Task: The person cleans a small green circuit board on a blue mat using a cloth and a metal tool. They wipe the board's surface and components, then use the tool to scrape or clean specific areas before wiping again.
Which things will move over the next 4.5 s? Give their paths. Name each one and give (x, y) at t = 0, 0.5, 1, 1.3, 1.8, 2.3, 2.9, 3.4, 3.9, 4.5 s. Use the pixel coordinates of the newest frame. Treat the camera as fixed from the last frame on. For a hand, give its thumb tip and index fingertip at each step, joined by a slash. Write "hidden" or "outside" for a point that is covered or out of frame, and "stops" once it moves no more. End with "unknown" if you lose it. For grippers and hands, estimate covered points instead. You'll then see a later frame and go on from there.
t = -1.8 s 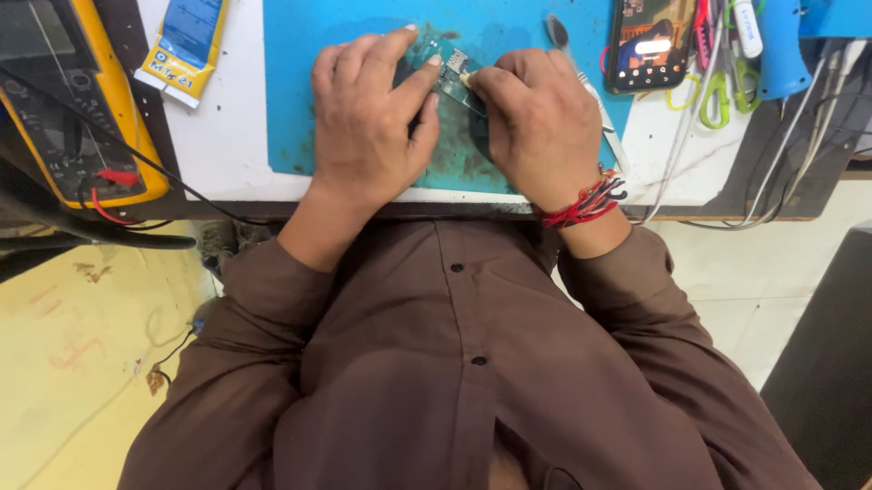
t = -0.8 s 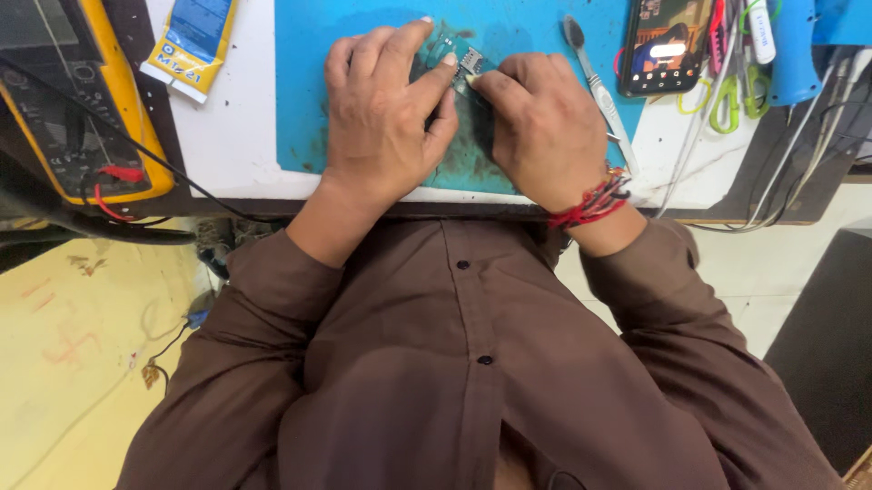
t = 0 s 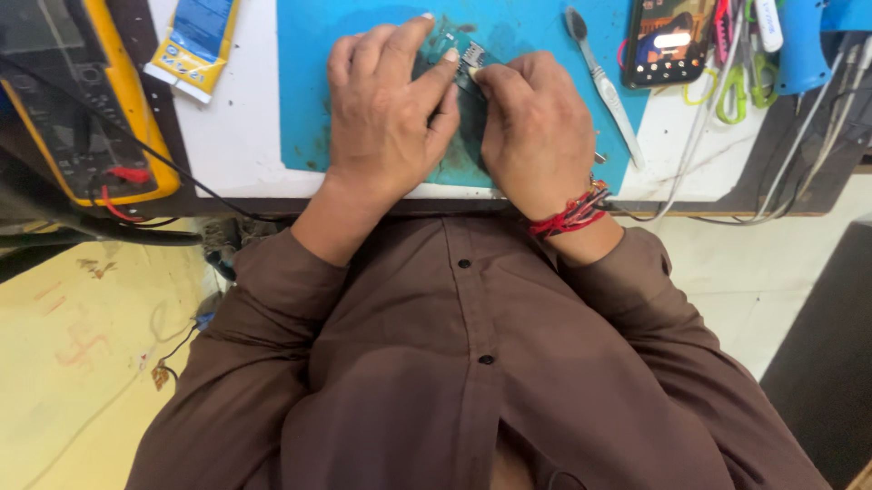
metal tweezers: (599, 158) (598, 161) (607, 155) (614, 149) (604, 132) (614, 124) (614, 130) (614, 120) (606, 120) (603, 120)
right hand: (492, 92)/(481, 75) (492, 89)/(485, 75) (496, 96)/(485, 82) (502, 101)/(487, 86) (499, 97)/(482, 84) (506, 98)/(485, 80) (497, 93)/(485, 82) (497, 99)/(481, 77) (489, 94)/(473, 74) (483, 111)/(469, 94)

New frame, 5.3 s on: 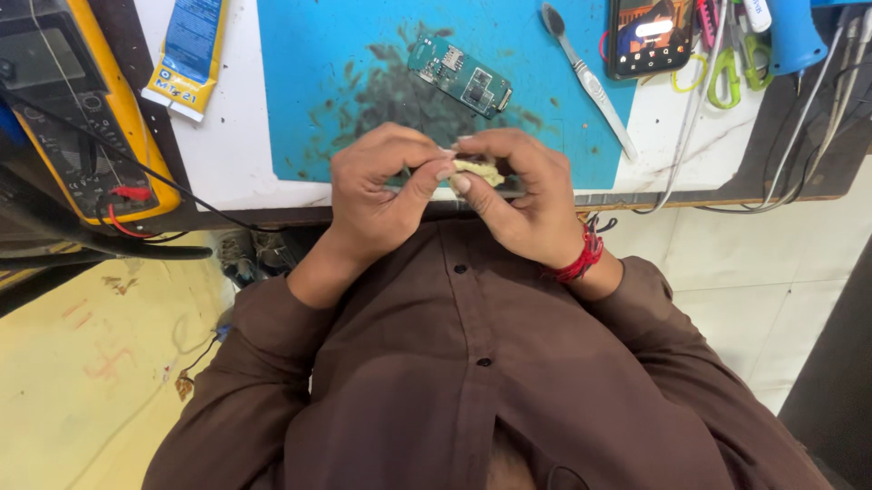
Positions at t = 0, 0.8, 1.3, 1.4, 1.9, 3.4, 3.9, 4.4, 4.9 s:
stained pale yellow cloth: (476, 171) (320, 96) (412, 119) (406, 135) (406, 182) (431, 210) (465, 197) (516, 186) (545, 60)
metal tweezers: hidden (461, 163) (502, 128) (508, 127) (506, 157) (481, 191) (473, 214) (506, 154) (542, 92)
left hand: (447, 163)/(444, 155) (271, 73)/(287, 100) (361, 102)/(375, 121) (362, 116)/(371, 132) (396, 127)/(392, 145) (458, 168)/(439, 171) (470, 169)/(480, 158) (509, 233)/(505, 180) (436, 115)/(435, 84)
right hand: (466, 176)/(466, 152) (476, 178)/(467, 154) (516, 147)/(509, 124) (516, 146)/(511, 121) (505, 170)/(498, 147) (472, 200)/(480, 171) (500, 176)/(497, 147) (515, 167)/(503, 134) (485, 79)/(491, 70)

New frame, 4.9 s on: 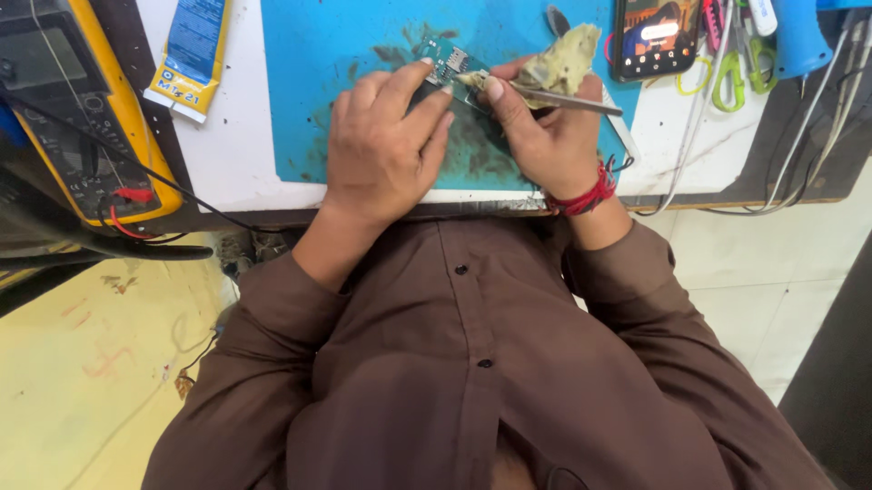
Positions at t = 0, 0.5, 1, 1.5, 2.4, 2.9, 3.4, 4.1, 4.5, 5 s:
stained pale yellow cloth: (556, 65) (554, 84) (551, 92) (536, 112) (497, 136) (555, 127) (545, 136) (520, 139) (488, 132) (479, 132)
metal tweezers: (552, 97) (551, 116) (546, 118) (534, 137) (507, 169) (540, 150) (533, 154) (527, 164) (506, 162) (494, 164)
left hand: (445, 118)/(445, 88) (449, 116)/(449, 89) (450, 117)/(452, 88) (450, 117)/(452, 87) (450, 118)/(452, 88) (442, 101)/(458, 45) (456, 82)/(468, 26) (457, 97)/(449, 59) (435, 121)/(438, 92) (434, 118)/(441, 93)
right hand: (495, 83)/(501, 74) (490, 95)/(501, 92) (489, 97)/(498, 94) (486, 106)/(492, 104) (473, 128)/(479, 118) (498, 108)/(512, 97) (494, 118)/(510, 102) (500, 136)/(506, 115) (482, 140)/(491, 129) (477, 142)/(481, 132)

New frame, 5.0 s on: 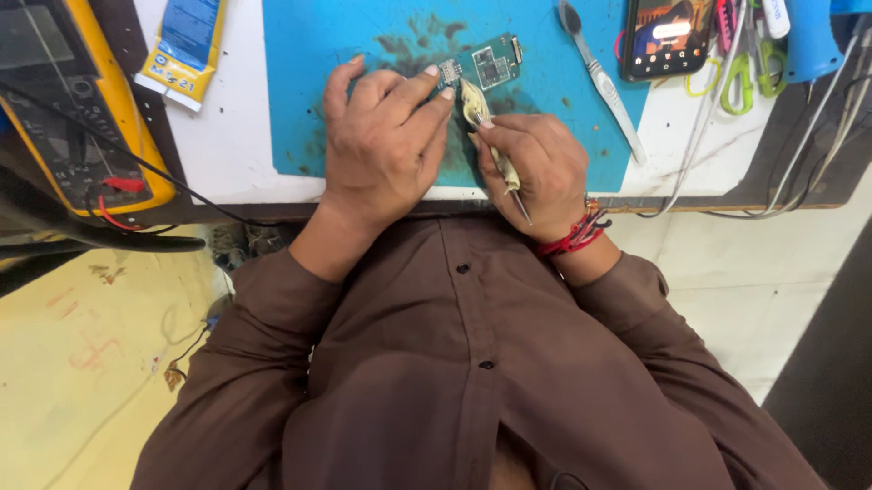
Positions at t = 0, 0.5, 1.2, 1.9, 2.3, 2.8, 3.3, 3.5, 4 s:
metal tweezers: (501, 163) (501, 164) (505, 168) (509, 168) (502, 178) stops
left hand: (440, 114)/(448, 89) (438, 116)/(447, 89) (438, 116)/(446, 91) (440, 114)/(447, 92) (440, 113)/(447, 91) (441, 113)/(446, 86) (426, 112)/(439, 71) stops

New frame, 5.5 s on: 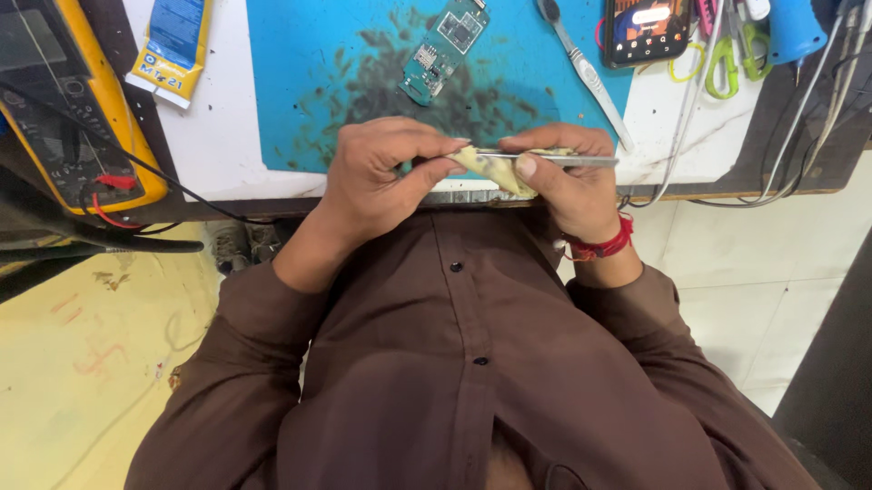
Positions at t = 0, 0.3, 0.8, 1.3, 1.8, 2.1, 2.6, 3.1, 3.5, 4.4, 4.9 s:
stained pale yellow cloth: (501, 170) (472, 172) (463, 82) (455, 73) (455, 82) (453, 82) (452, 80) (452, 74) (453, 78) (455, 69) (454, 68)
left hand: (452, 163)/(460, 141) (456, 174)/(457, 158) (431, 111)/(427, 82) (431, 107)/(431, 82) (429, 112)/(430, 86) (432, 108)/(432, 82) stops
right hand: (526, 155)/(515, 131) (500, 170)/(506, 140) (480, 99)/(469, 79) (480, 106)/(454, 72) (478, 107)/(454, 80) (478, 106)/(456, 78) (474, 103)/(452, 77) stops

